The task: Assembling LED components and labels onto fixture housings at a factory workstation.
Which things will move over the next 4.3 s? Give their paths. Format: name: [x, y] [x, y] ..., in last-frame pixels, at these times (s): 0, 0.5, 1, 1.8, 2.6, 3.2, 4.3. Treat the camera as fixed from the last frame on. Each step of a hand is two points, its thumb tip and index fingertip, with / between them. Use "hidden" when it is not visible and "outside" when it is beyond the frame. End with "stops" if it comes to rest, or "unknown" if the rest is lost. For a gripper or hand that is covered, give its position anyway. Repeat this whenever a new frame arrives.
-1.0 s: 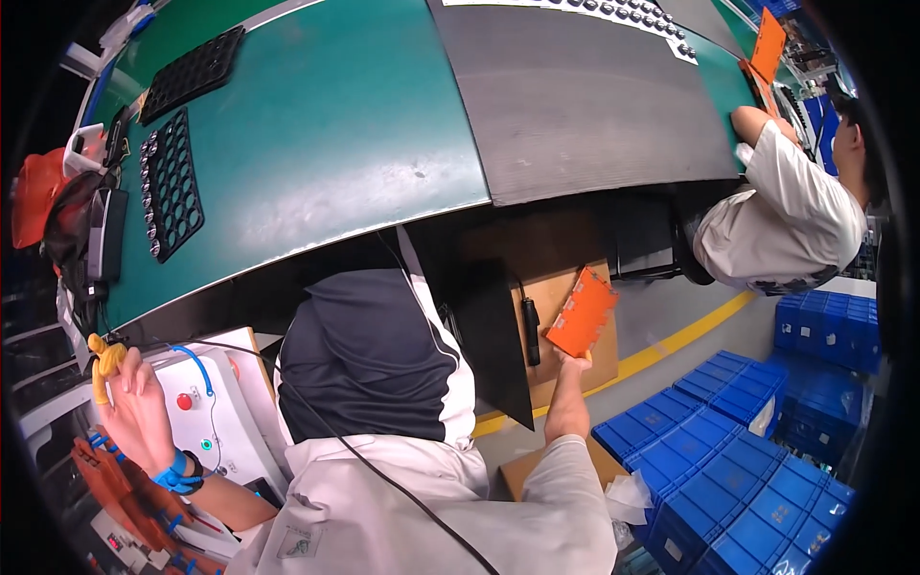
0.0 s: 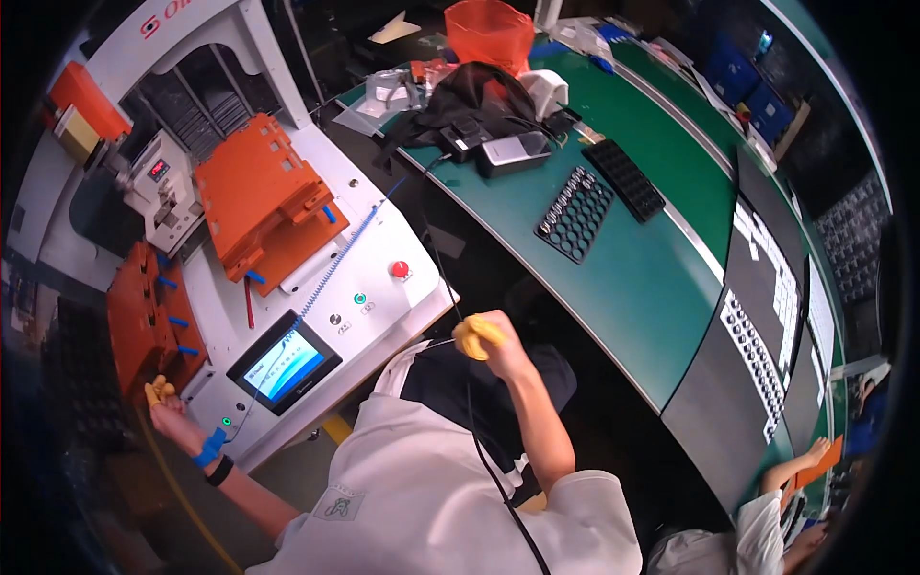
large orange hinged fixture: [137, 319] [142, 318] [141, 316] [134, 344] [313, 188] [611, 340] [668, 348]
left hand: [149, 391]/[148, 373] [151, 372]/[173, 355] [136, 350]/[168, 361] [138, 402]/[131, 378] [192, 332]/[204, 293] [488, 308]/[522, 316] [603, 335]/[631, 354]
right hand: [475, 319]/[472, 349] [434, 338]/[434, 361] [439, 346]/[436, 368] [433, 326]/[423, 347] [372, 349]/[370, 310] [358, 339]/[356, 307] [654, 419]/[633, 393]

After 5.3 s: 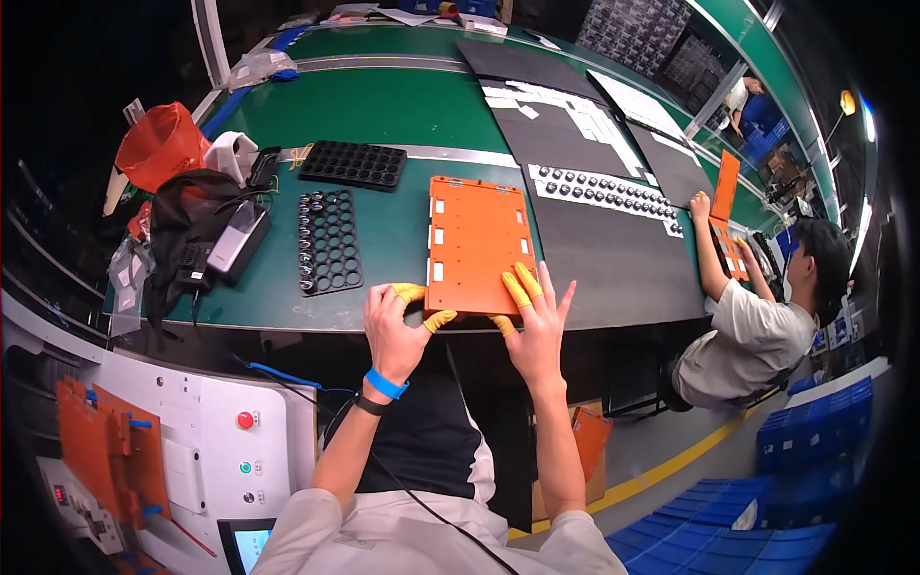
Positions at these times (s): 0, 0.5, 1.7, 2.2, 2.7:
left hand: [450, 313]/[422, 296] [445, 317]/[418, 298] [432, 321]/[411, 294] stops
right hand: [496, 313]/[509, 278] [499, 302]/[501, 279] [491, 314]/[490, 293] [502, 311]/[496, 294] [533, 222]/[533, 202]

